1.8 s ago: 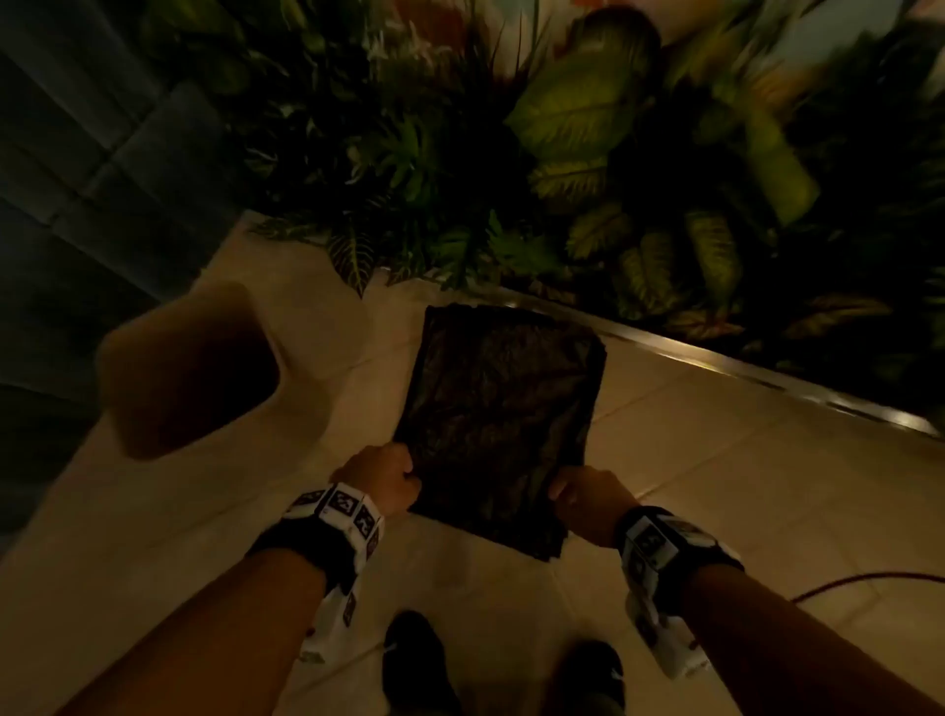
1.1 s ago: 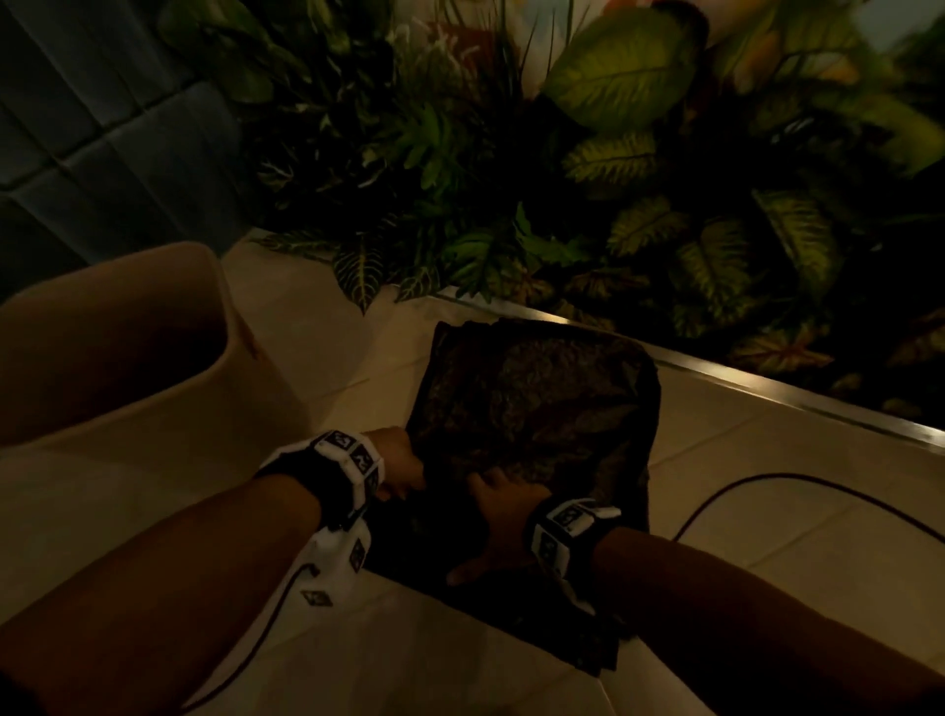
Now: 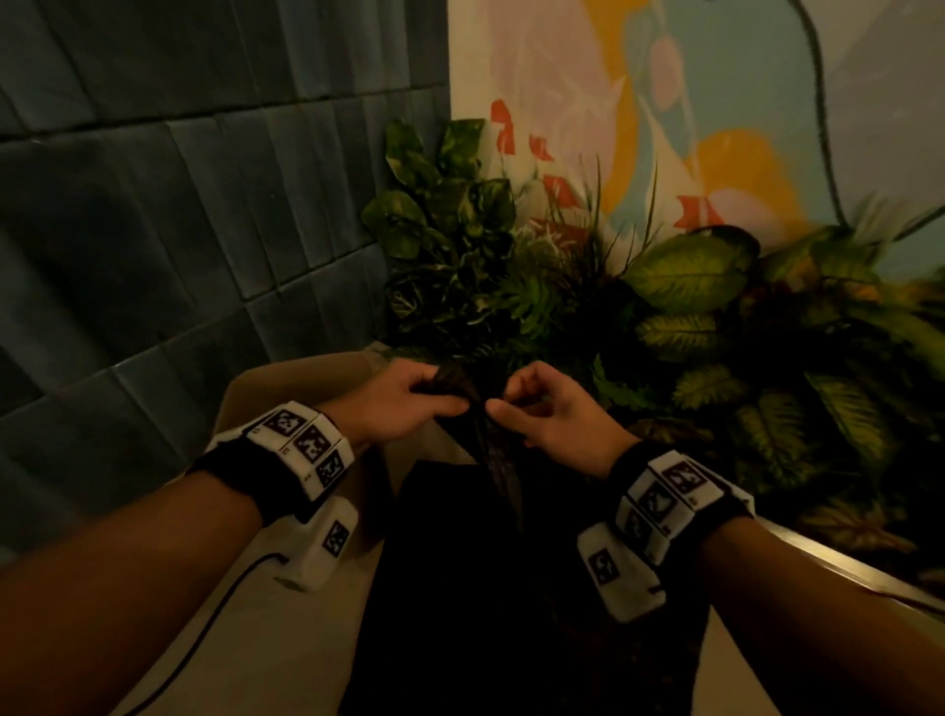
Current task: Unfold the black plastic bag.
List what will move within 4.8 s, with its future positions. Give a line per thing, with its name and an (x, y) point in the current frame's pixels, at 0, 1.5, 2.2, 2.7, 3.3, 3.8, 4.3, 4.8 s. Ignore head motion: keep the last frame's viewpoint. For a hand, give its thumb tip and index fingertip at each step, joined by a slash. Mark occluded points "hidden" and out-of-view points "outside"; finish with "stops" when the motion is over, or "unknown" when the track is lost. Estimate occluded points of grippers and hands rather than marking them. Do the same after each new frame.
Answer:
black plastic bag: (509, 495) (540, 447) (452, 469) (387, 407) (372, 436) (403, 441) (429, 447) (415, 451)
left hand: (462, 404)/(468, 402) (273, 331)/(285, 330) (429, 312)/(446, 317) (386, 126)/(405, 114) (442, 301)/(452, 262) (287, 248)/(296, 209) (444, 266)/(460, 289) (390, 275)/(391, 292)
right hand: (488, 402)/(502, 394) (671, 296)/(688, 306) (612, 350)/(624, 340) (536, 382)/(524, 337) (466, 298)/(484, 302) (596, 297)/(590, 292) (498, 264)/(490, 256) (512, 292)/(524, 314)

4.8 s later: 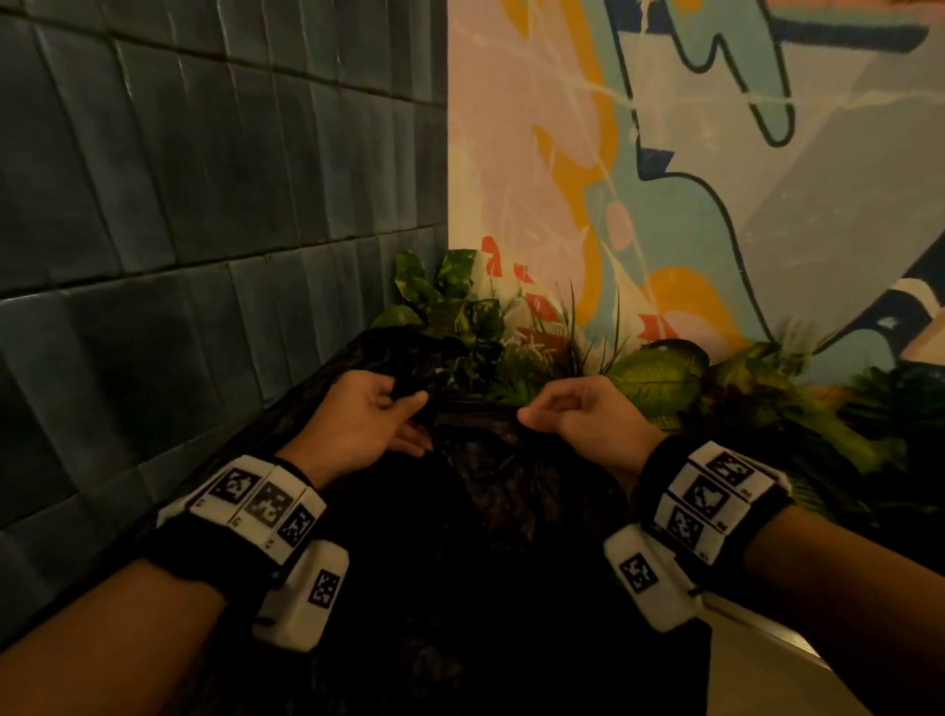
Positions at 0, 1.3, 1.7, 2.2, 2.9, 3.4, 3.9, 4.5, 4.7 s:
black plastic bag: (436, 539) (435, 538) (437, 546) (332, 497) (328, 441) (373, 464) (292, 453) (353, 500) (348, 493)
left hand: (423, 395)/(424, 408) (428, 407)/(428, 402) (453, 382)/(452, 393) (278, 270)/(286, 282) (296, 231)/(319, 223) (453, 302)/(453, 314) (214, 254)/(183, 245) (255, 269)/(275, 263) (212, 315)/(221, 301)
right hand: (515, 409)/(524, 426) (501, 399)/(500, 410) (476, 435)/(486, 430) (543, 502)/(551, 511) (564, 406)/(583, 406) (487, 365)/(478, 337) (482, 376)/(492, 403) (482, 489)/(490, 497) (538, 398)/(531, 409)

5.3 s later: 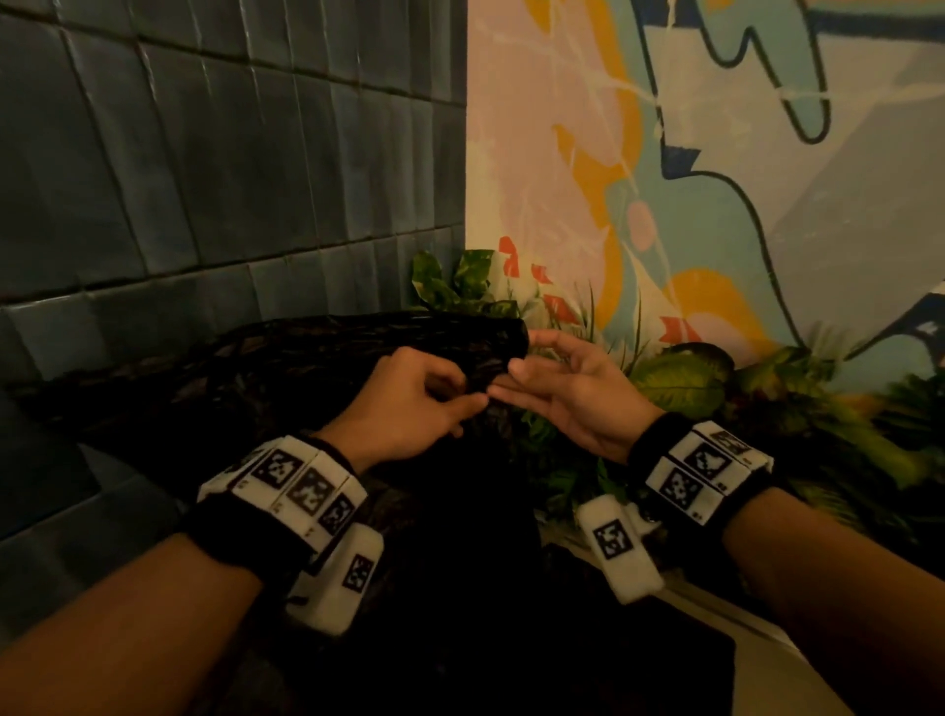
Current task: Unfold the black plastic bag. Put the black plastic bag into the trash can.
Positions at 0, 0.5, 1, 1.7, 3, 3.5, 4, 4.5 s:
black plastic bag: (391, 495) (398, 501) (430, 536) (457, 563) (406, 489) (381, 481) (328, 510) (360, 486)
left hand: (489, 396)/(476, 408) (453, 368)/(461, 387) (432, 313)/(439, 339) (399, 315)/(343, 249) (474, 389)/(457, 399) (392, 344)/(393, 351) (361, 334)/(324, 372) (263, 363)/(272, 371)
right hand: (509, 366)/(511, 337) (506, 392)/(498, 404) (473, 475)/(467, 457) (541, 447)/(576, 469) (450, 347)/(478, 320) (410, 367)/(414, 339) (355, 404)/(379, 411) (400, 300)/(402, 310)

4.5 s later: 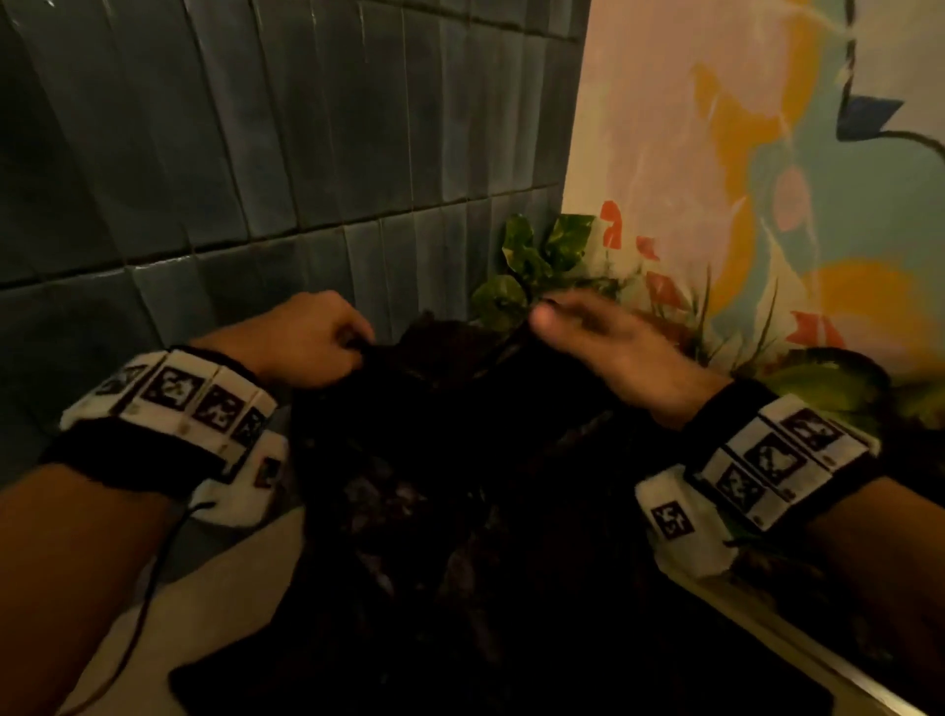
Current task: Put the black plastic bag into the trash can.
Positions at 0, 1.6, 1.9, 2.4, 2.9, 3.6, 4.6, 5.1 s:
black plastic bag: (465, 517) (515, 283) (503, 317) (476, 397) (446, 362) (445, 335) (449, 345) (476, 337)
left hand: (367, 359)/(375, 369) (338, 251)/(377, 209) (404, 237)/(394, 235) (346, 288)/(374, 290) (433, 298)/(439, 287) (440, 280)/(465, 270) (405, 264)/(412, 259) (387, 303)/(402, 315)
right hand: (533, 317)/(528, 323) (566, 177)/(586, 295) (566, 263)/(559, 293) (562, 371)/(553, 364) (449, 301)/(452, 292) (485, 282)/(471, 274) (480, 322)/(482, 334) (467, 236)/(483, 279)

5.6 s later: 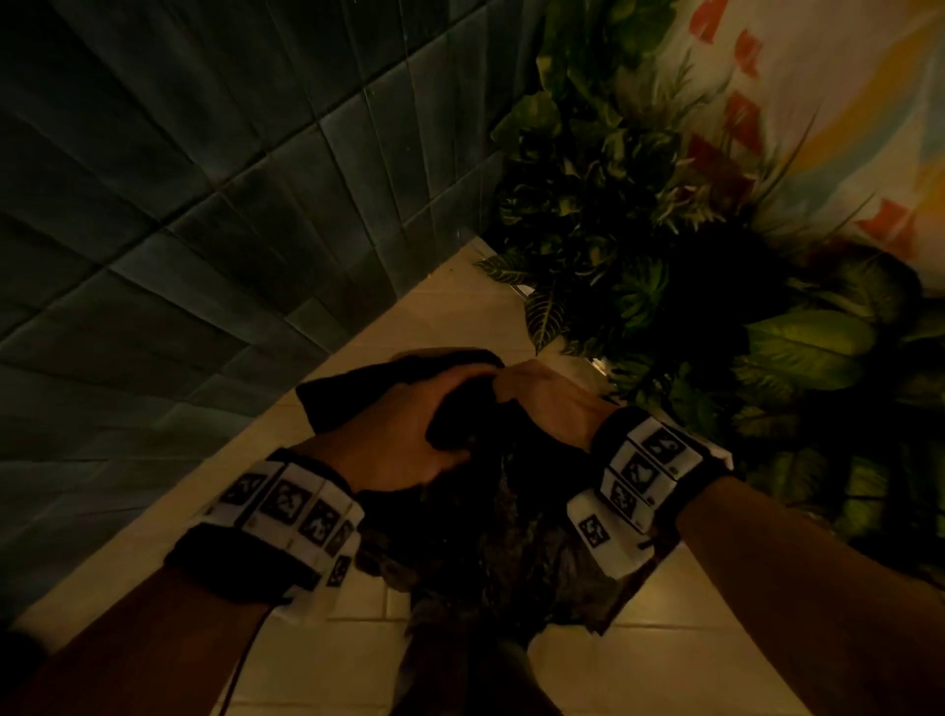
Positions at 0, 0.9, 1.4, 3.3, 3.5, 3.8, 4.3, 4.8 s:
black plastic bag: (480, 502) (456, 439) (447, 434) (427, 479) (425, 477) (422, 464) (426, 450) (405, 411)
left hand: (484, 459)/(511, 384) (388, 411)/(392, 396) (403, 442)/(388, 420) unknown
right hand: (489, 391)/(478, 409) (499, 456)/(510, 359) (494, 421)/(504, 401) (437, 427)/(443, 408) (432, 418)/(435, 411) (440, 388)/(443, 377) (445, 461)/(454, 464) (460, 387)/(481, 372)

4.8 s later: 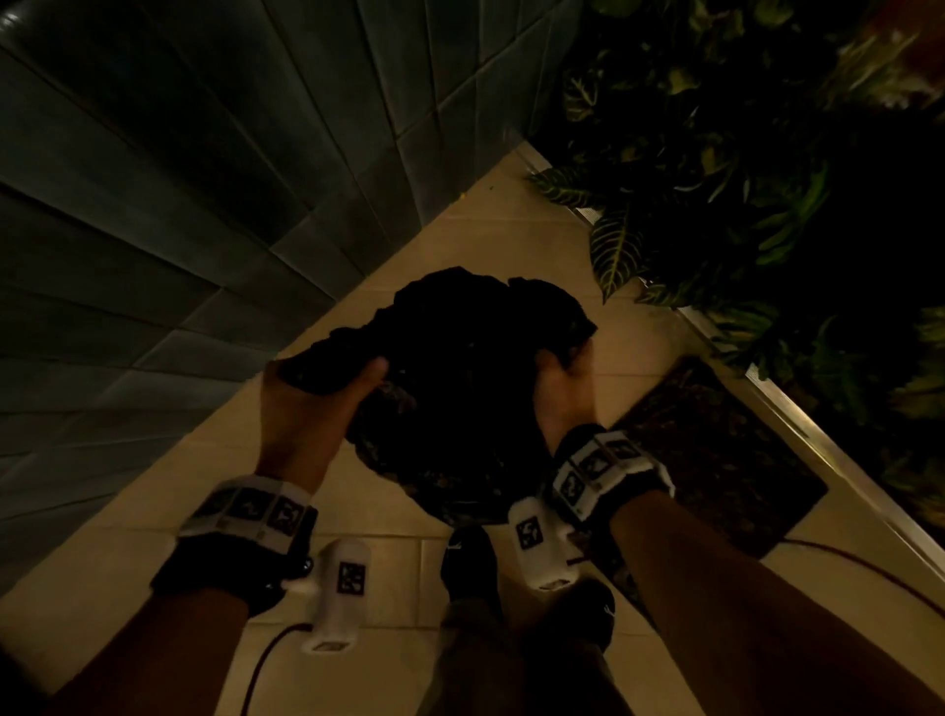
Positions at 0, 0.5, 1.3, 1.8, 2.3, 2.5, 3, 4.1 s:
black plastic bag: (458, 391) (462, 401) (459, 426) (463, 374) (477, 391) (482, 419) (482, 470) (498, 422)
left hand: (380, 356)/(345, 347) (313, 418)/(268, 397) (402, 329)/(394, 345) (416, 290)/(400, 274) (407, 311)/(391, 267) (428, 291)/(428, 278) (398, 455)/(409, 462) (429, 294)/(437, 304)
right hand: (541, 355)/(567, 332) (590, 388)/(624, 352) (544, 339)/(537, 321) (570, 270)/(571, 258) (591, 309)/(604, 302) (616, 310)/(603, 293) (575, 468)/(573, 424) (602, 326)/(612, 332)

